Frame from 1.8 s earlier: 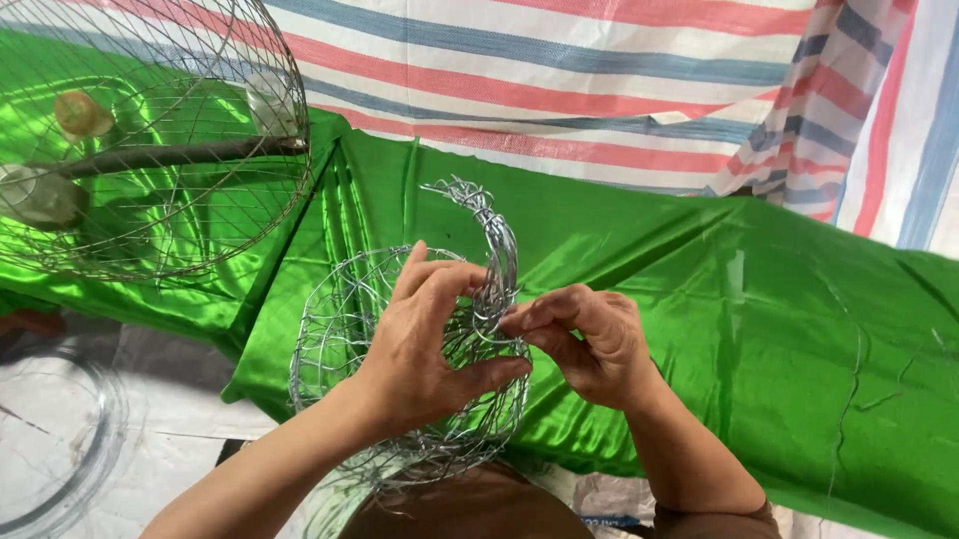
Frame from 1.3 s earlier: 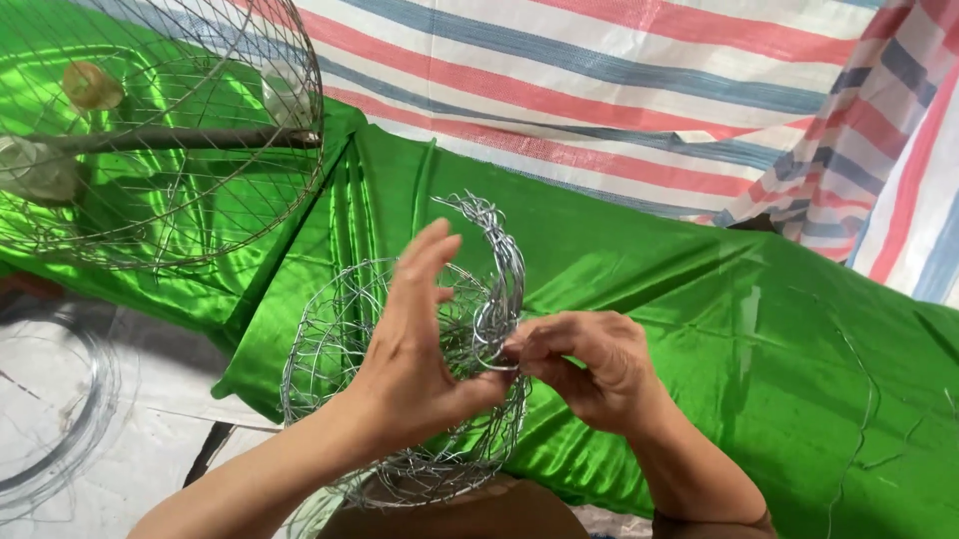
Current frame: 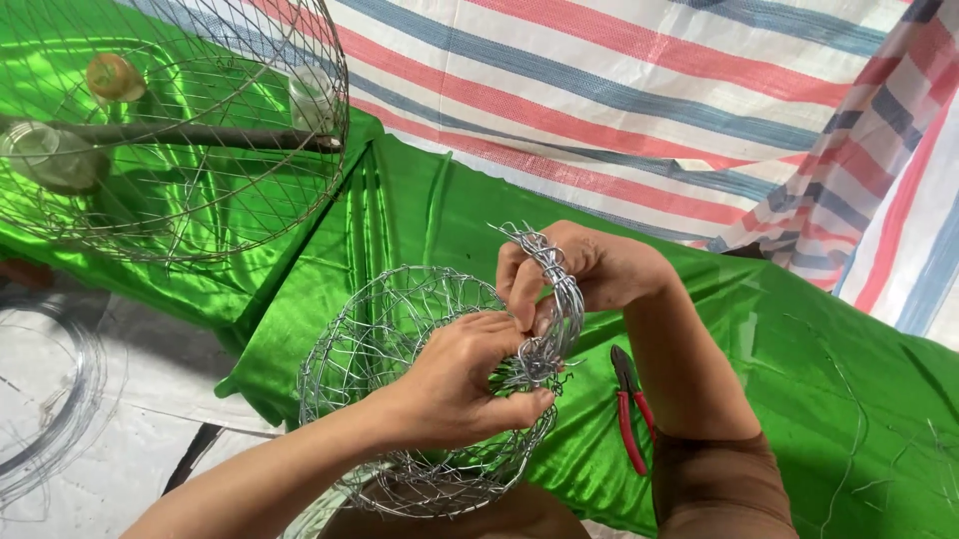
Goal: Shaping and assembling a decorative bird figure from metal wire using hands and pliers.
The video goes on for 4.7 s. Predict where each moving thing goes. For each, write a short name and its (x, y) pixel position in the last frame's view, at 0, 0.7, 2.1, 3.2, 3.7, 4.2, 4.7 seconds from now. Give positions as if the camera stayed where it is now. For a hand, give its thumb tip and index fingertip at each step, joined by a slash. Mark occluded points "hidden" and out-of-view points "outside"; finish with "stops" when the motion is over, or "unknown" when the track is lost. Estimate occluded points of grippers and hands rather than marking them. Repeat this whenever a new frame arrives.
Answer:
left hand: (539, 401)/(518, 387) (536, 403)/(531, 370) (564, 367)/(572, 324) (552, 383)/(584, 301) (537, 398)/(592, 297) (559, 370)/(586, 323) (545, 351)/(570, 333)
right hand: (539, 331)/(534, 324) (535, 321)/(516, 314) (579, 340)/(588, 316) (577, 352)/(573, 346) (574, 336)/(589, 349) (592, 326)/(583, 309) (516, 328)/(517, 318)

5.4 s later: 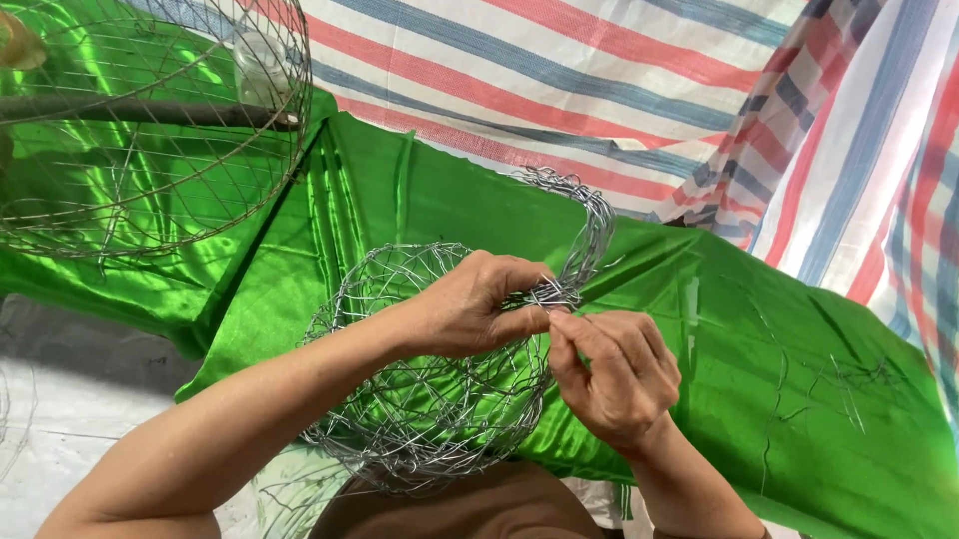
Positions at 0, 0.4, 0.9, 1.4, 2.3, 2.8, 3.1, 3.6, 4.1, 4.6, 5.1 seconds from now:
silver wire mesh figure with curved neck: (447, 361) (448, 358) (452, 361) (457, 358) (451, 356) (451, 357) (447, 353) (451, 343) (452, 328) (460, 337) (450, 339)
red-handled pliers: (589, 417) (589, 417) (589, 417) (601, 364) hidden hidden (617, 411) (617, 411) (617, 411) (608, 360) (666, 366)
left hand: (543, 323)/(545, 316) (554, 319)/(543, 317) (539, 324)/(535, 324) (522, 335)/(526, 315) (545, 328)/(537, 182) (556, 335)/(551, 270) (551, 328)/(567, 228) (525, 255)/(560, 232) (509, 202)/(511, 195) (507, 217)/(513, 208) (503, 213)/(506, 225)
right hand: (558, 317)/(562, 312) (557, 323)/(575, 324) (547, 336)/(569, 310) (601, 406)/(620, 391) (534, 285)/(542, 269) (546, 278)/(551, 267) (531, 281)/(546, 271) (537, 268)/(557, 248) (617, 326)/(652, 305) (590, 384)/(627, 361) (696, 372)/(643, 359)

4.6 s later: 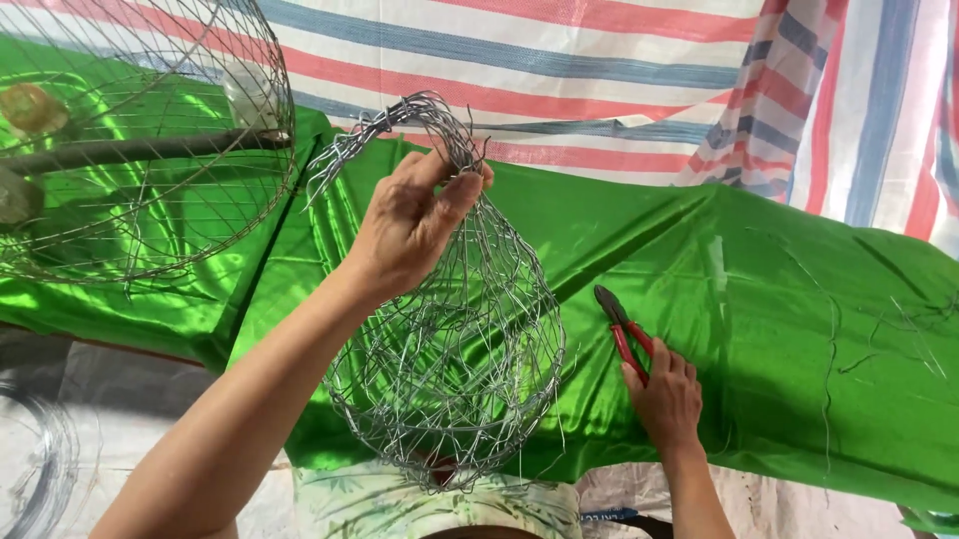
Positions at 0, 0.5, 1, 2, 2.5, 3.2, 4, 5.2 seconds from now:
silver wire mesh figure with curved neck: (453, 314) (442, 317) (449, 322) (432, 329) (433, 329) (444, 333) (474, 331) (535, 314)
red-handled pliers: (623, 329) (681, 323) (593, 337) (494, 359) (515, 363) (554, 357) (627, 356) (692, 299)
left hand: (476, 184)/(489, 181) (472, 182)/(484, 198) (480, 182)/(481, 207) (486, 194)/(480, 210) (487, 194)/(481, 210) (505, 220)/(500, 225) (509, 254)/(463, 287) (555, 254)/(549, 282)
right hand: (624, 369)/(660, 340) (733, 339)/(676, 335) (593, 396)/(589, 304) (618, 399)/(544, 315) (625, 430)/(553, 331) (630, 422)/(563, 326) (624, 400)/(604, 311) (614, 353)/(612, 291)

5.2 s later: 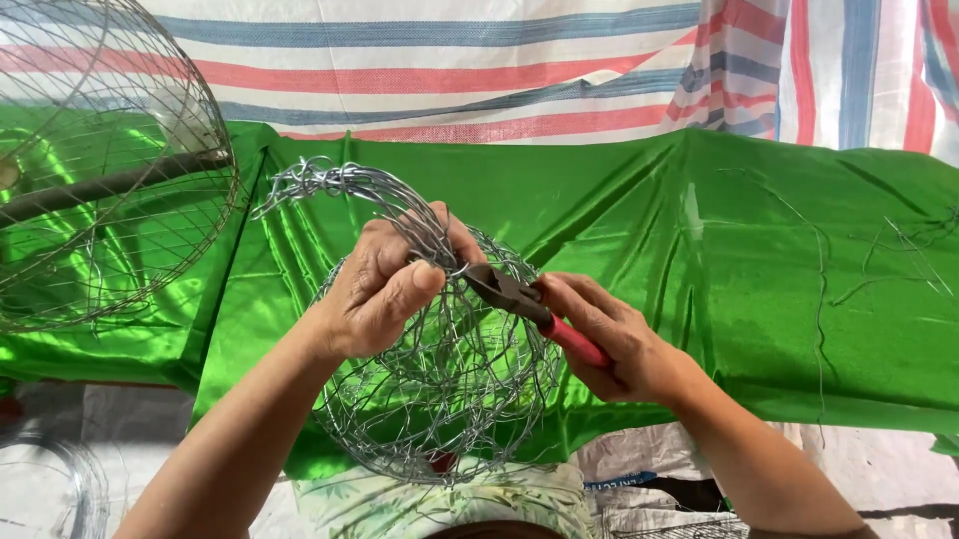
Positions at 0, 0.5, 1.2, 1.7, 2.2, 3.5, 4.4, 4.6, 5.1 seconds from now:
silver wire mesh figure with curved neck: (439, 332) (448, 331) (458, 331) (445, 307) (445, 296) (409, 344) (406, 366) stops
red-handled pliers: (542, 317) (556, 306) (563, 312) (558, 275) (562, 239) (553, 268) (558, 290) (549, 292) (612, 332)
left hand: (440, 271)/(462, 293) (447, 258)/(489, 261) (480, 287)/(498, 281) (478, 222)/(405, 114) (517, 231)/(443, 139) (456, 285)/(484, 226) (468, 311)/(486, 308) (466, 305)/(486, 303) (495, 328)/(485, 231)
right hand: (569, 345)/(544, 286) (582, 344)/(542, 289) (609, 362)/(582, 355) (599, 337)/(546, 299) (606, 316)/(549, 239) (605, 336)/(543, 281) (615, 336)/(550, 293) (605, 334)/(536, 295) (649, 408)/(584, 328)

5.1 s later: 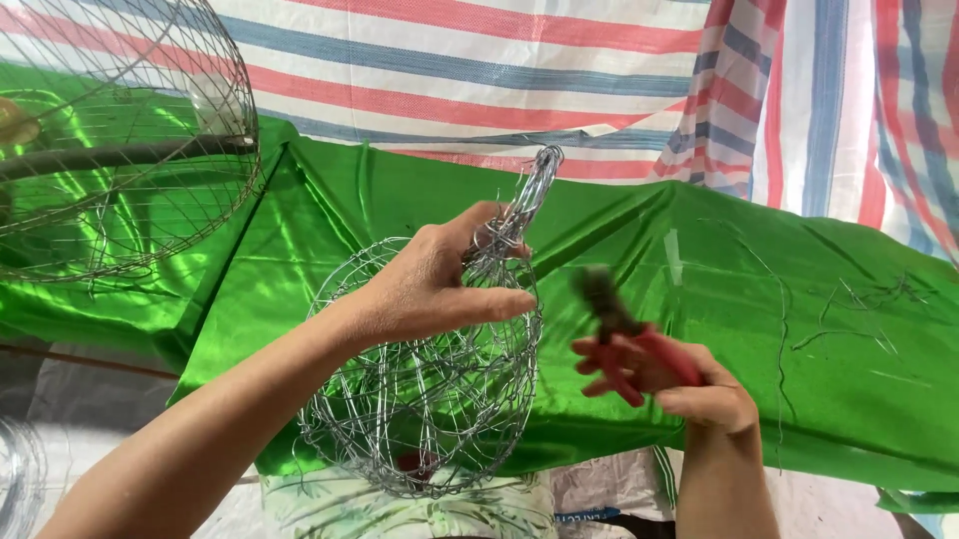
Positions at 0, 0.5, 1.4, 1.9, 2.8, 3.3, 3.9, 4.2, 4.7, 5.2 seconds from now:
silver wire mesh figure with curved neck: (435, 341) (440, 346) (460, 335) (438, 352) (466, 286) (472, 308) (480, 290) (474, 286) (479, 299) (492, 298)
red-handled pliers: (622, 337) (605, 298) (610, 322) (615, 341) stops
left hand: (530, 314)/(521, 232) (501, 251)/(528, 229) (490, 378)/(478, 228) (457, 397)/(449, 227) (379, 326)/(361, 239) (444, 429)/(427, 376) (428, 344)/(404, 274) (456, 292)/(422, 152) (504, 270)/(449, 183) (519, 315)/(487, 167)
right hand: (658, 403)/(604, 326) (595, 335)/(607, 286) (548, 327)/(546, 236) (448, 338)/(459, 246) (565, 229)/(555, 143) (518, 268)/(529, 174) (517, 241)/(492, 182) (503, 253)/(530, 191) (511, 274)/(497, 214) (508, 268)/(498, 221)

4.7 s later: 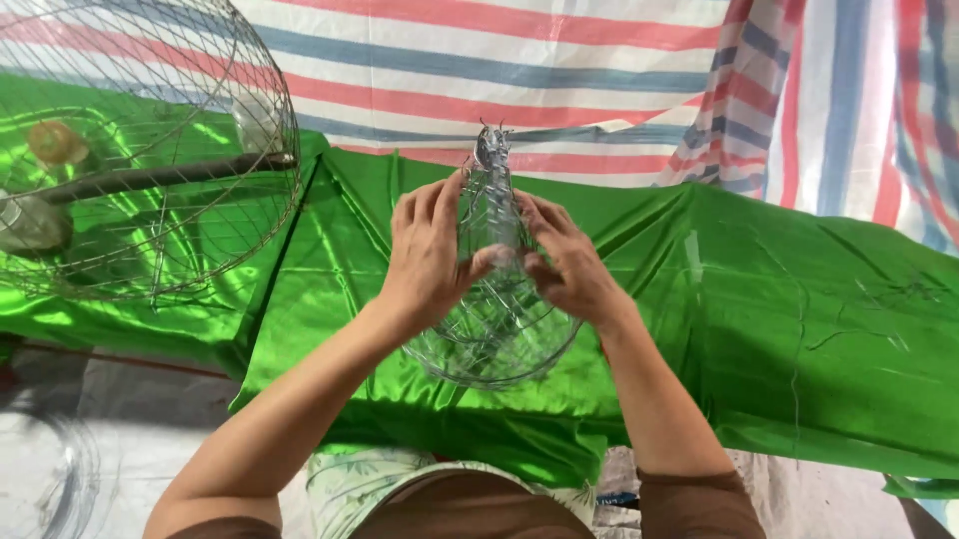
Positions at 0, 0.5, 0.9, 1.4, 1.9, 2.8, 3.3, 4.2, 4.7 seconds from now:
silver wire mesh figure with curved neck: (491, 277) (505, 277) (508, 280) (502, 282) (520, 272) (514, 271) (523, 270) (526, 274) (518, 292)
left hand: (514, 250)/(463, 166) (529, 293)/(501, 150) (541, 255)/(535, 212) (529, 252)/(530, 242) (535, 248)/(531, 254) (524, 242)/(523, 242) (556, 263)/(530, 207) (518, 336)/(545, 181) (519, 332)/(536, 234)
right hand: (523, 254)/(510, 195) (521, 249)/(511, 203) (525, 254)/(528, 211) (517, 268)/(518, 240) (564, 263)/(571, 240) (679, 264)/(737, 190) (468, 327)/(513, 201) (500, 264)/(496, 239) (506, 279)/(498, 241)

